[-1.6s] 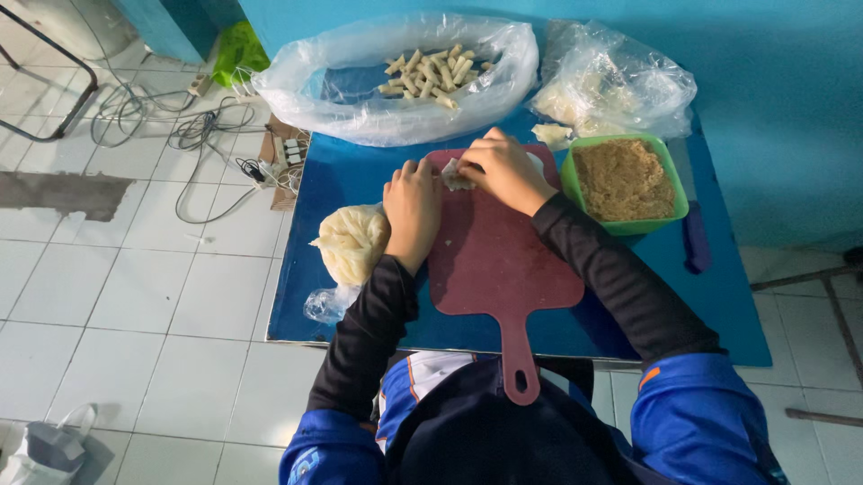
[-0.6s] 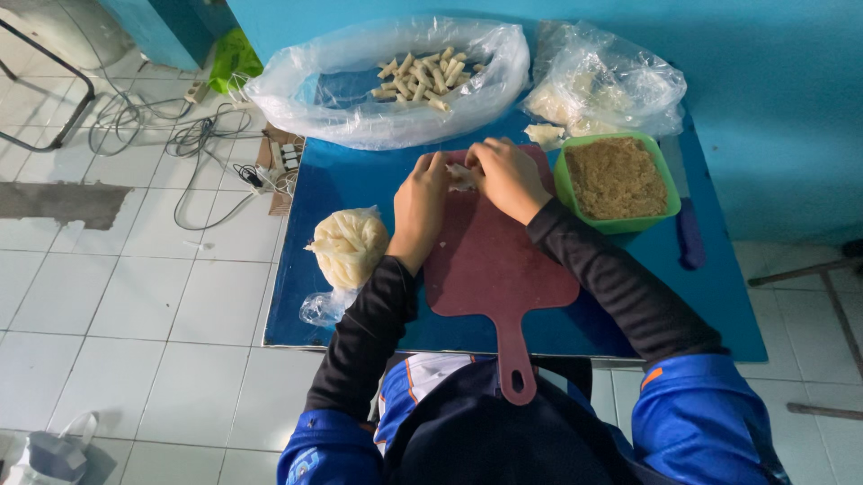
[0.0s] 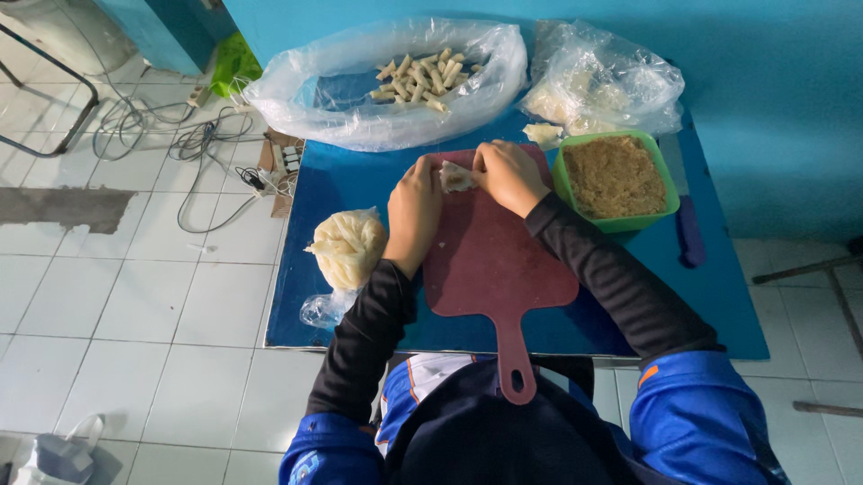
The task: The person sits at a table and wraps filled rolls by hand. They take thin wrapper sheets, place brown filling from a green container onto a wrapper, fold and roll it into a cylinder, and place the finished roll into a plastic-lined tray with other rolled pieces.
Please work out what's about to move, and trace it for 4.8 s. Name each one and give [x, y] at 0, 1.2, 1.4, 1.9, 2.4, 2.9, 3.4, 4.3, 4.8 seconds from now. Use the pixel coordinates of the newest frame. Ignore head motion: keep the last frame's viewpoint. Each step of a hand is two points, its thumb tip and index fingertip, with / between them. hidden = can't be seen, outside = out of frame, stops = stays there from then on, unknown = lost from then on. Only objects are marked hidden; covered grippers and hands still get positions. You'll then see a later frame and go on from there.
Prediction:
left hand: [436, 170]/[434, 168] [449, 174]/[448, 168] [450, 174]/[444, 166] [442, 172]/[434, 168] [443, 177]/[436, 166] [441, 189]/[443, 174] [441, 168]/[436, 168] stops
right hand: [469, 175]/[481, 169] [457, 174]/[478, 167] [464, 169]/[474, 163] [455, 163]/[456, 158] [457, 177]/[453, 165] [457, 180]/[452, 171] [451, 183]/[454, 170] [462, 175]/[454, 168] [456, 180]/[450, 167]

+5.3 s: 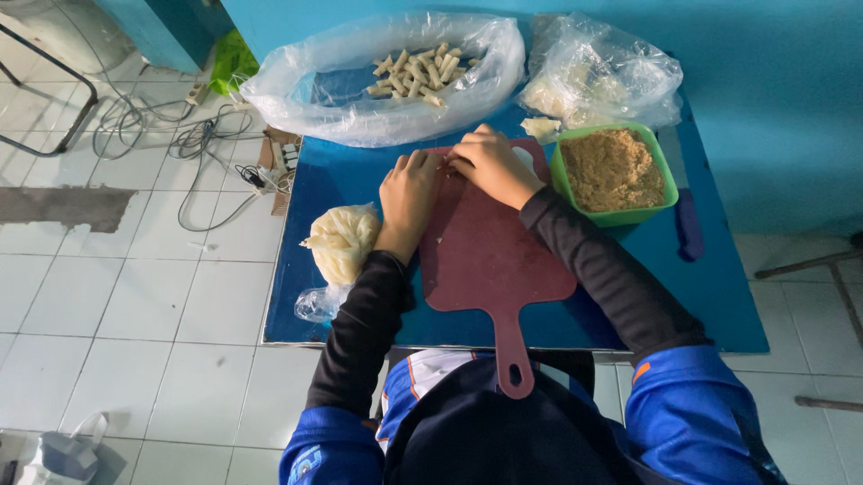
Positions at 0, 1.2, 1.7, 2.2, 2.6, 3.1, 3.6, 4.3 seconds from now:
left hand: [441, 167]/[436, 166] [440, 167]/[435, 160] [443, 170]/[439, 156] [435, 161]/[436, 156] [434, 169]/[437, 158] [432, 169]/[435, 150] [437, 166]/[432, 141] [444, 159]/[445, 144]
right hand: [452, 164]/[453, 157] [456, 166]/[450, 157] [457, 166]/[454, 160] [450, 156]/[448, 151] [455, 162]/[447, 158] [453, 159]/[443, 152] [458, 152]/[447, 145] [458, 151]/[459, 140]

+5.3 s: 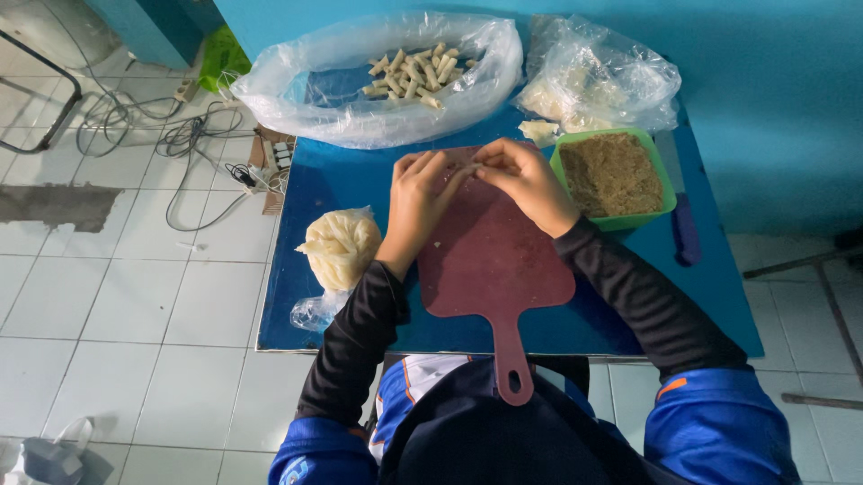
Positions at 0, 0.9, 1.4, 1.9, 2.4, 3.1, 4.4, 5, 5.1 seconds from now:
white plastic spoon: [525, 168] [525, 168] [525, 168] [525, 168] [525, 168] [525, 155] [488, 152] stops
left hand: [469, 170]/[464, 158] [468, 173]/[473, 164] [468, 175]/[477, 167] [468, 176]/[476, 167] [462, 167]/[468, 158] [454, 162]/[461, 154] [449, 162]/[460, 148] stops
right hand: [480, 171]/[476, 162] [483, 163]/[484, 165] [487, 169]/[486, 168] [485, 167]/[486, 168] [525, 151]/[531, 139] [541, 164]/[549, 143] [502, 157]/[506, 155] [508, 159]/[516, 155] [510, 159]/[517, 154]

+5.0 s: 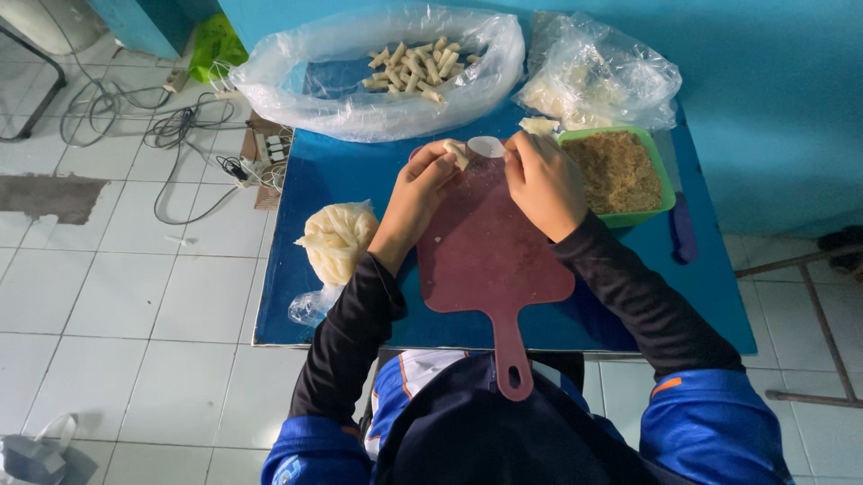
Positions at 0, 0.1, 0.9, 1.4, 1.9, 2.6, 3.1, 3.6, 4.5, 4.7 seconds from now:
small filled wrapper roll: [457, 152] [457, 153] [464, 165] [469, 166] [470, 167] [395, 110] [343, 69] stops
white plastic spoon: [492, 148] [493, 149] [494, 159] [495, 160] [495, 152] [520, 164] stops
left hand: [446, 157]/[461, 148] [445, 157]/[460, 149] [459, 169]/[470, 166] [458, 169]/[475, 145] [457, 170]/[474, 146] [375, 26]/[381, 7] [474, 169]/[480, 161] [469, 216]/[496, 188] [480, 204]/[484, 174] [481, 204]/[486, 178]
right hand: [506, 155]/[514, 152] [508, 156]/[515, 151] [506, 162]/[512, 161] [505, 163]/[510, 162] [513, 167]/[510, 148] [613, 42]/[605, 35] [562, 101]/[566, 82] [562, 111]/[555, 95] [583, 99]/[579, 84] [583, 101]/[576, 87]

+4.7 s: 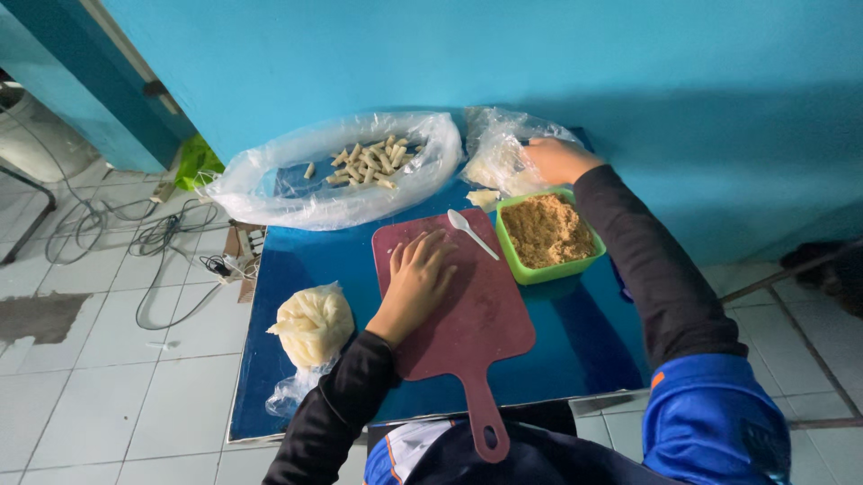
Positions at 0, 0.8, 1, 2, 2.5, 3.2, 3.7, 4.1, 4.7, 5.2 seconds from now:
stack of wrapper sheets: hidden [546, 113] [545, 101] [437, 214] [417, 234] [430, 244] [431, 245] [430, 240] stops
single thin wrapper sheet: hidden hidden hidden hidden hidden hidden [442, 208] [458, 190] [442, 236] [444, 224]
left hand: [451, 270]/[452, 246] [454, 269]/[456, 250] [446, 258]/[445, 235] [388, 234]/[388, 217] [371, 222]/[427, 212] [417, 238]/[440, 226] [417, 241]/[437, 220] [422, 238]/[429, 234] [415, 236]/[432, 221] [433, 253]/[433, 224]
right hand: [529, 169]/[520, 158] [553, 105]/[552, 99] [555, 92]/[549, 90] [443, 221]/[435, 186] [433, 230]/[420, 210] [437, 239]/[428, 224] [457, 195]/[451, 194] [468, 182]/[466, 181] [440, 226]/[439, 228] [449, 207]/[449, 210]

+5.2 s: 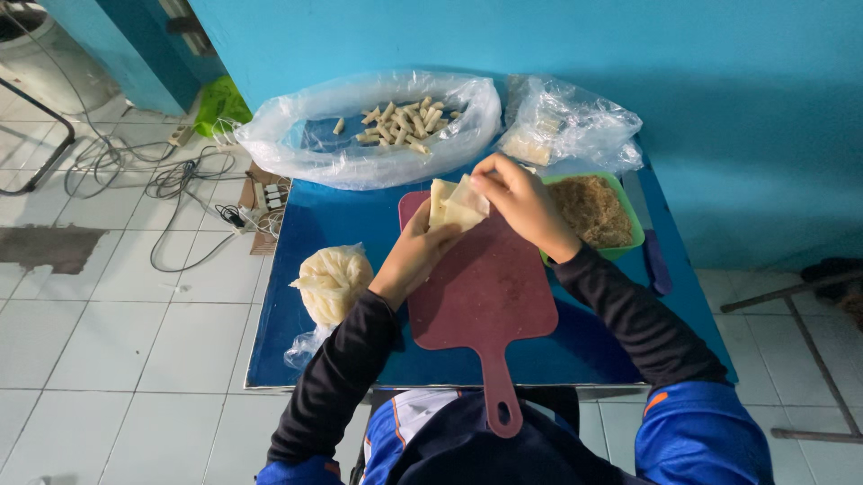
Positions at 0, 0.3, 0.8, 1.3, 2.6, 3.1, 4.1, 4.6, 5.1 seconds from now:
white plastic spoon: [507, 215] [507, 215] hidden hidden [484, 163] [486, 167] [492, 180] stops
stack of wrapper sheets: [452, 206] [447, 209] [380, 182] [386, 180] [407, 183] [446, 199] [424, 227] [483, 293] [488, 300]
single thin wrapper sheet: [469, 197] [487, 177] [476, 184] [466, 176] hidden hidden hidden [468, 176] [468, 176]
left hand: [455, 225]/[457, 195] [435, 224]/[442, 196] [381, 198]/[377, 179] [392, 197]/[385, 178] [407, 198]/[395, 172] [435, 212]/[424, 181] [360, 186]/[341, 164] [420, 236]/[403, 193] [433, 247]/[415, 221]
right hand: [476, 180]/[475, 182] [515, 151]/[510, 155] [495, 160]/[489, 163] [479, 152]/[478, 151] [506, 190]/[502, 169] [459, 211]/[447, 163] [426, 200]/[426, 190] [480, 275]/[465, 260] [499, 278]/[482, 264]

